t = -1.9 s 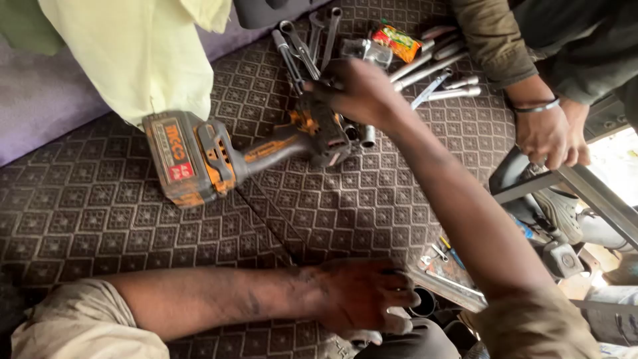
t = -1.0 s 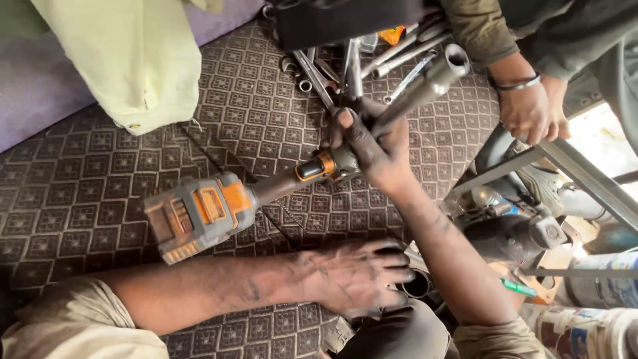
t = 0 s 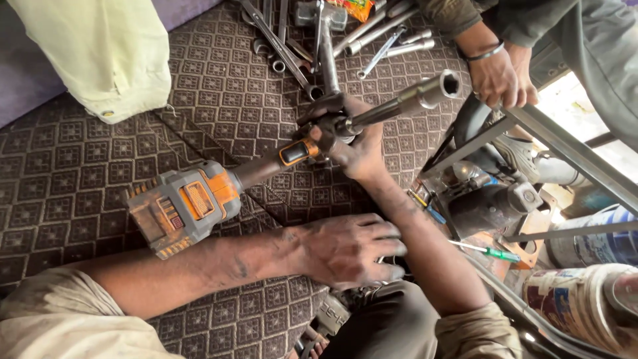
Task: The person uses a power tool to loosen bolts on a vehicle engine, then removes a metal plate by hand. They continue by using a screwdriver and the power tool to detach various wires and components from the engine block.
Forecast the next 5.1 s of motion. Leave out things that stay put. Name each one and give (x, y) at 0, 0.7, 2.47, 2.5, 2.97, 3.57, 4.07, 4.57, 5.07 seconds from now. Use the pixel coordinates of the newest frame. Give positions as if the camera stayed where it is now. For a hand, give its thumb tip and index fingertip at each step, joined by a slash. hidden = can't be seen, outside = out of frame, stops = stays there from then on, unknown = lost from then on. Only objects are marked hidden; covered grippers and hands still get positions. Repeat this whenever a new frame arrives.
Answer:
grey and orange cordless impact wrench: (289, 156) (418, 240) outside outside outside outside (454, 345) outside (421, 353)
left hand: (384, 280)/(403, 273) (397, 290)/(426, 244) outside outside outside (553, 314)/(545, 312) (433, 291)/(422, 281) (423, 323)/(424, 330) (413, 318)/(415, 324)
right hand: (315, 132)/(318, 114) (443, 242)/(457, 236) outside outside outside outside (447, 329)/(451, 329) (432, 341)/(430, 341) (420, 341)/(421, 343)

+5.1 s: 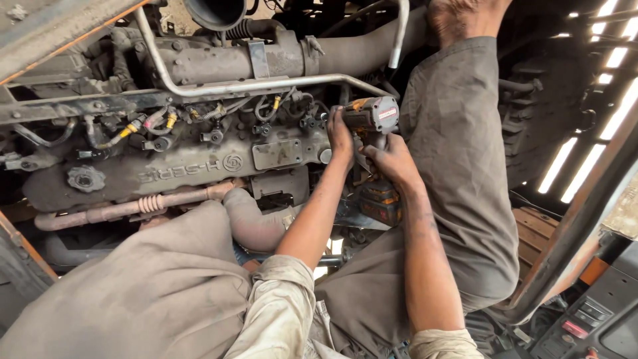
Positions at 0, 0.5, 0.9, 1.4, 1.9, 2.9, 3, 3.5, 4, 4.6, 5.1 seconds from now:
grey and orange cordless impact wrench: (375, 135) (373, 136) (373, 133) (369, 123) (365, 134) (371, 136) (372, 135) (368, 122) stops
left hand: (338, 108)/(347, 107) (336, 108)/(347, 108) (335, 108)/(346, 108) (344, 96)/(341, 94) (323, 126)/(340, 104) (332, 129)/(345, 121) (331, 131)/(343, 122) (324, 128)/(328, 118) (333, 124)/(332, 118) (319, 117)/(323, 114) (323, 119)/(324, 111)

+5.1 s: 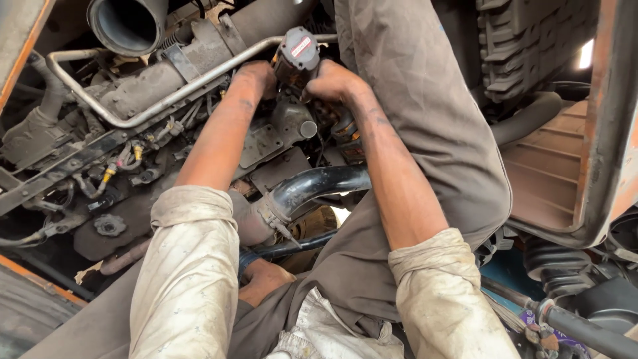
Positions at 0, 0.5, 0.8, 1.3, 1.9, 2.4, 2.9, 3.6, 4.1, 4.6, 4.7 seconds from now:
grey and orange cordless impact wrench: (302, 66) (295, 60) (296, 62) (293, 89) (303, 89) (290, 87) (284, 93) (333, 133) (306, 159) (378, 177) (406, 164)
left hand: (273, 90)/(272, 82) (274, 86)/(274, 85) (278, 82)/(278, 84) (293, 107)/(297, 99) (293, 111)/(295, 101) (281, 104)/(289, 99) (287, 106)/(287, 95) (180, 100)/(184, 85) (370, 222)/(347, 207) (312, 239)/(315, 175) (259, 184)/(289, 110)
right hand: (306, 94)/(308, 92) (306, 90)/(311, 85) (305, 95)/(315, 87) (311, 119)/(320, 106) (310, 122)/(320, 111) (298, 120)/(316, 114) (294, 133)/(311, 112) (324, 142)/(321, 137) (320, 135)/(318, 115) (368, 154)/(367, 128) (396, 159)/(393, 127)

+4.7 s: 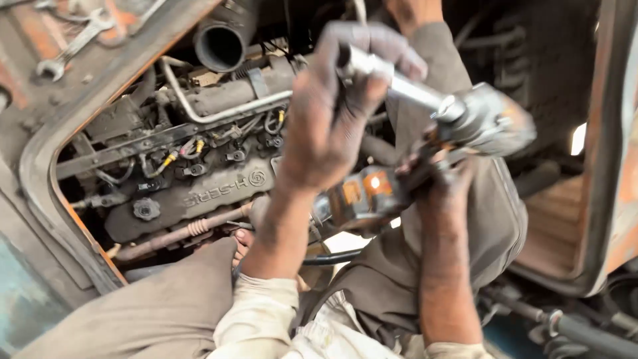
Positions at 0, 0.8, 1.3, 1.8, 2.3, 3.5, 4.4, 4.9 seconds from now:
grey and orange cordless impact wrench: (449, 140) (569, 179) (530, 179) (406, 168) (294, 124) (290, 112) (299, 124) (296, 123)
left hand: (391, 84)/(399, 62) outside/(444, 7) (449, 43)/(434, 18) (288, 110)/(291, 102) (276, 139)/(283, 134) (263, 135)/(269, 115) (271, 131)/(277, 127) (266, 122)/(267, 128)
right hand: (432, 154)/(430, 133) (514, 223)/(504, 192) (474, 226)/(488, 204) (396, 194)/(403, 167) (305, 150)/(314, 134) (310, 128)/(309, 112) (310, 143)/(315, 124) (311, 140)/(315, 130)

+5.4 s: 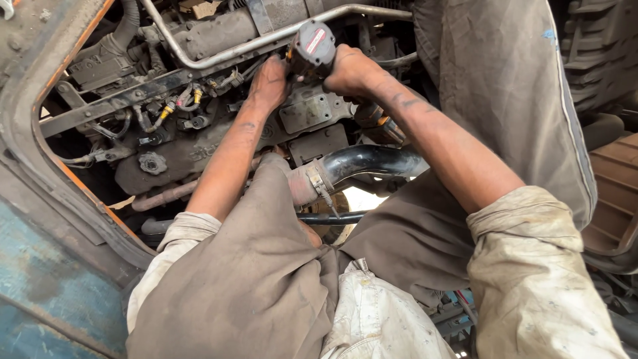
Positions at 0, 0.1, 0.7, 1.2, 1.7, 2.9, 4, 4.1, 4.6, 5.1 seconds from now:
grey and orange cordless impact wrench: (319, 56) (321, 57) (324, 59) (329, 55) (333, 53) (333, 45) (247, 87) (245, 86) (247, 91) (253, 86)
left hand: (283, 71)/(284, 78) (283, 70)/(285, 76) (279, 74)/(285, 76) (283, 70)/(290, 69) (283, 71)/(291, 71) (288, 72)/(293, 67) (224, 105)/(234, 98) (223, 103)/(232, 99) (229, 110)/(233, 103) (231, 105)/(235, 89)
right hand: (333, 85)/(338, 76) (334, 85)/(340, 73) (338, 88)/(343, 81) (341, 88)/(345, 77) (343, 86)/(349, 70) (346, 77)/(360, 58) (263, 113)/(267, 91) (263, 115)/(267, 94) (266, 116)/(266, 94) (274, 107)/(278, 85)

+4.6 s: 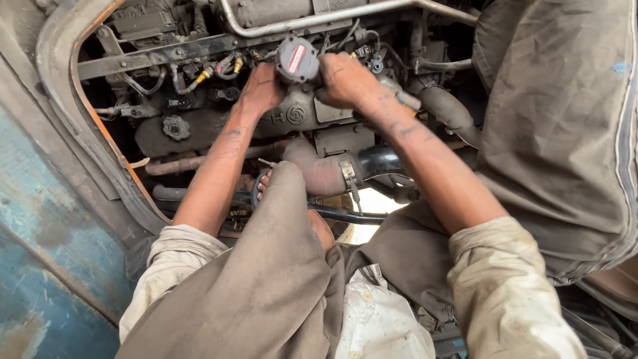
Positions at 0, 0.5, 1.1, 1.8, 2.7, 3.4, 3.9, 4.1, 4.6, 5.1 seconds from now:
grey and orange cordless impact wrench: (304, 64) (312, 60) (315, 58) (316, 51) (330, 62) (337, 73) (357, 77) (360, 85) (335, 103) (323, 105)
left hand: (280, 80)/(285, 74) (285, 75)/(292, 60) (281, 76)/(292, 73) (276, 77)/(287, 66) (283, 75)/(299, 63) (282, 77)/(302, 62) (289, 80)/(299, 68) (287, 83)/(298, 65) (297, 110)/(309, 109) (299, 111)/(305, 105)
right hand: (319, 91)/(324, 70) (328, 84)/(336, 64) (337, 78)/(341, 64) (333, 79)/(341, 73) (347, 90)/(355, 71) (357, 94)/(359, 78) (372, 97)/(367, 81) (381, 103)/(381, 89) (355, 121)/(347, 99) (346, 121)/(337, 103)

